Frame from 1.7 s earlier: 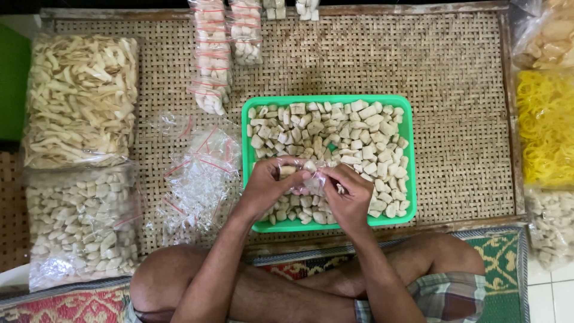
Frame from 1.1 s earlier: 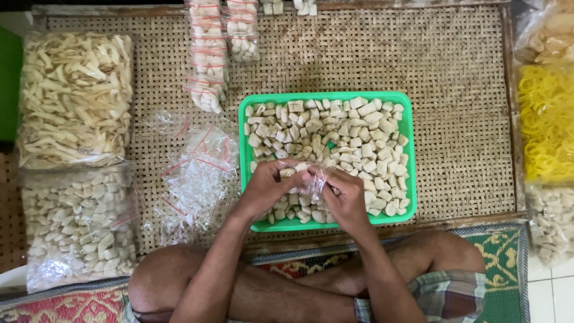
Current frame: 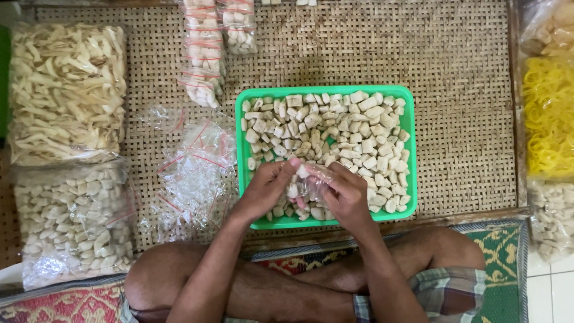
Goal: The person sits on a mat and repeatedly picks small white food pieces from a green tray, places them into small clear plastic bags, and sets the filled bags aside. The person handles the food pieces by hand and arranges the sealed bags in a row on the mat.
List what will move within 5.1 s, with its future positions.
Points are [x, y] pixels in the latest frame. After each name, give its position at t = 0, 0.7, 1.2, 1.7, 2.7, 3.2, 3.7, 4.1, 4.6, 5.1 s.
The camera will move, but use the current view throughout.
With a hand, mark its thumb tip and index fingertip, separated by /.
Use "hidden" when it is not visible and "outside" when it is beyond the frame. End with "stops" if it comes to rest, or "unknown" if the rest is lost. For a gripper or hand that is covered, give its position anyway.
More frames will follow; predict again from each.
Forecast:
small clear zip bag: [306, 182] [311, 181] [309, 179] [306, 180] [293, 188] [292, 189] [267, 146] [255, 135] [255, 136] [276, 145]
small white food piece: [303, 171] [310, 166] [301, 166] [298, 165] [291, 172] [286, 172] [249, 138] hidden hidden hidden
left hand: [304, 159]/[297, 194] [306, 174]/[315, 167] [305, 175]/[312, 163] [302, 172]/[312, 160] [280, 155]/[299, 146] [295, 183]/[298, 182] [257, 142]/[264, 138] [233, 132]/[250, 130] [237, 131]/[254, 129] [267, 142]/[278, 136]
right hand: [320, 178]/[311, 170] [325, 169]/[320, 162] [317, 179]/[313, 175] [315, 182]/[311, 183] [311, 190]/[301, 174] [311, 196]/[300, 179] [321, 125]/[316, 119] [303, 126]/[299, 119] [297, 134]/[295, 132] [311, 146]/[314, 138]

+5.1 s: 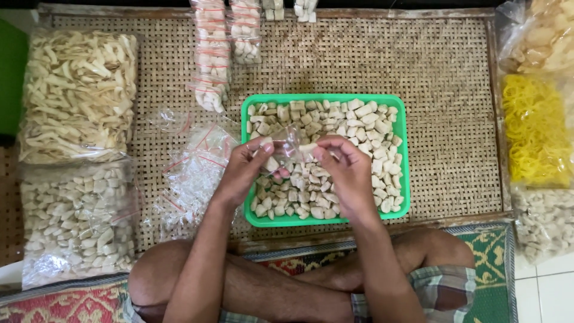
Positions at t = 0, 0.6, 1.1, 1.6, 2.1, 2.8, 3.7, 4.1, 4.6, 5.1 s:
small clear zip bag: [281, 150] [291, 156] [293, 161] [294, 167] [290, 164] [266, 148] [280, 157] [291, 171] [292, 174] [298, 177]
small white food piece: [308, 147] [302, 147] [284, 152] [288, 157] [283, 156] hidden hidden hidden hidden hidden
small white food piece: hidden hidden hidden hidden hidden hidden [318, 159] [310, 170] [303, 176] [306, 181]
left hand: [272, 146]/[282, 142] [283, 151]/[290, 147] [290, 155]/[296, 150] [293, 159]/[300, 157] [292, 170]/[297, 154] [263, 150]/[263, 139] [278, 166]/[278, 156] [287, 175]/[290, 161] [295, 179]/[303, 171] [296, 178]/[304, 171]
right hand: [314, 150]/[317, 143] [309, 154]/[311, 149] [307, 165]/[301, 153] [301, 169]/[300, 165] [305, 168]/[302, 165] [287, 179]/[281, 174] [327, 169]/[324, 162] [323, 173]/[318, 170] [313, 179]/[308, 174] [320, 192]/[316, 187]

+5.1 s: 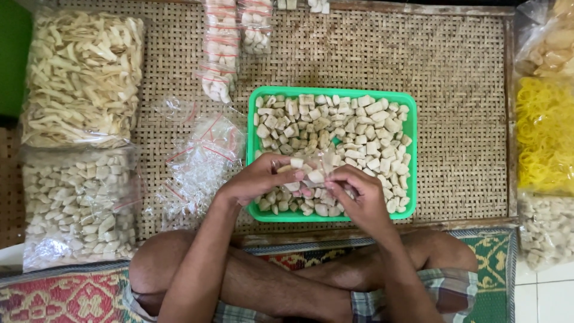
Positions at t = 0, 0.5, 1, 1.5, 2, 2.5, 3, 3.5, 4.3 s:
small clear zip bag: [308, 171] [309, 177] [306, 169] [288, 146] [291, 152] [306, 165] [303, 161] [299, 159] [295, 156]
left hand: [305, 172]/[314, 165] [306, 181]/[315, 170] [308, 170]/[312, 159] [272, 140]/[281, 136] [276, 139]/[289, 137] [295, 153]/[307, 151] [307, 159]/[310, 144] [302, 156]/[302, 146] [290, 154]/[294, 143]
right hand: [329, 188]/[325, 182] [330, 189]/[321, 188] [330, 190]/[321, 180] [311, 183]/[303, 174] [313, 187]/[311, 180] [329, 166]/[332, 157] [322, 152]/[323, 150] [316, 161]/[311, 151] [310, 174]/[313, 170]

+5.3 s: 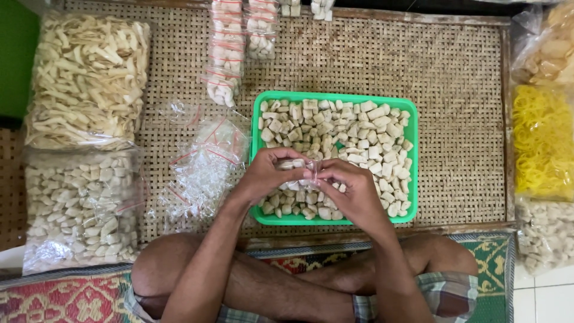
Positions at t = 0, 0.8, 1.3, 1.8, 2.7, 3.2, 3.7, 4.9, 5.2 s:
small clear zip bag: [300, 174] [304, 187] [303, 181] [291, 167] [292, 168] [299, 173] [301, 176] [301, 186] [300, 178]
left hand: [311, 175]/[308, 160] [318, 171]/[315, 186] [309, 161]/[306, 175] [289, 152]/[294, 157] [288, 148]/[298, 154] [299, 148]/[309, 162] [302, 164]/[311, 152] [308, 175]/[314, 162] [304, 170]/[307, 157]
right hand: [315, 182]/[310, 179] [312, 205]/[311, 197] [312, 196]/[306, 173] [326, 175]/[323, 164] [312, 177]/[309, 176] [317, 166]/[316, 162] [314, 164]/[314, 158] [322, 176]/[309, 168] [314, 176]/[317, 164]

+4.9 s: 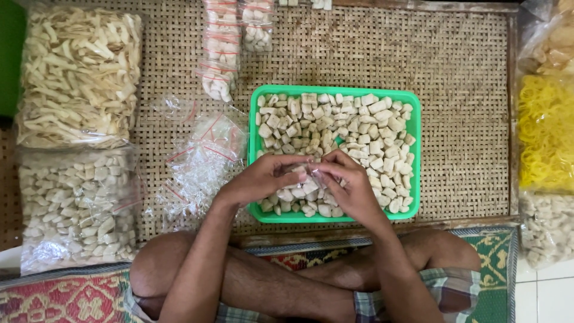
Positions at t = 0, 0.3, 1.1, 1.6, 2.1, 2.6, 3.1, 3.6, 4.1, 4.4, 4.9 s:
small clear zip bag: [300, 183] [299, 175] [296, 174] [266, 55] [260, 50] [260, 49] [270, 65] stops
left hand: [307, 173]/[313, 159] [303, 167]/[306, 154] [281, 167]/[306, 149] [273, 152]/[294, 151] [278, 154]/[298, 152] [281, 155]/[300, 152] [287, 160]/[302, 153] [247, 168]/[251, 160] [230, 178]/[218, 155] [234, 187]/[217, 161] [208, 190]/[208, 179]
right hand: [321, 174]/[308, 165] [313, 174]/[316, 161] [321, 167]/[308, 162] [269, 49]/[271, 49] [261, 46]/[259, 46] [262, 42]/[264, 34] [332, 147]/[336, 143] [335, 204]/[335, 199] [326, 198]/[328, 191] [325, 198]/[327, 192] [317, 203]/[320, 194]

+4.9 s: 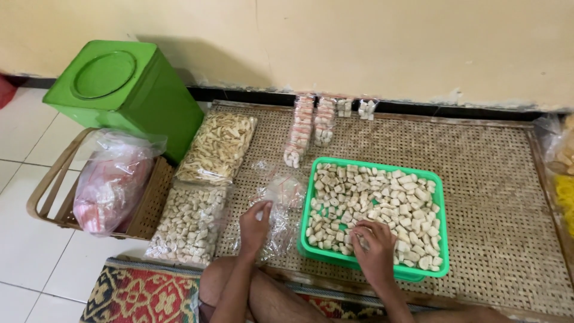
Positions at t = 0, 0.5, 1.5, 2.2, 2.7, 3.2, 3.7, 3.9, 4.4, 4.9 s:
small clear zip bag: [272, 215] [340, 238] [353, 226] [330, 185] [325, 179] [330, 190] [329, 186] [326, 180] [341, 194] [336, 189]
left hand: [270, 205]/[271, 201] [332, 239]/[339, 236] [349, 219]/[349, 223] [319, 190]/[322, 184] [311, 186]/[311, 178] [322, 193]/[325, 188] [317, 184]/[319, 178] [312, 183]/[314, 172] [336, 192]/[335, 186] [324, 185]/[325, 182]
right hand: [351, 236]/[353, 229] [352, 232]/[345, 236] [364, 223]/[361, 224] [363, 216]/[363, 210] [341, 199]/[340, 194] [366, 208]/[364, 201] [337, 208]/[339, 203] [336, 206]/[338, 197] [357, 204]/[357, 201] [346, 211]/[350, 207]

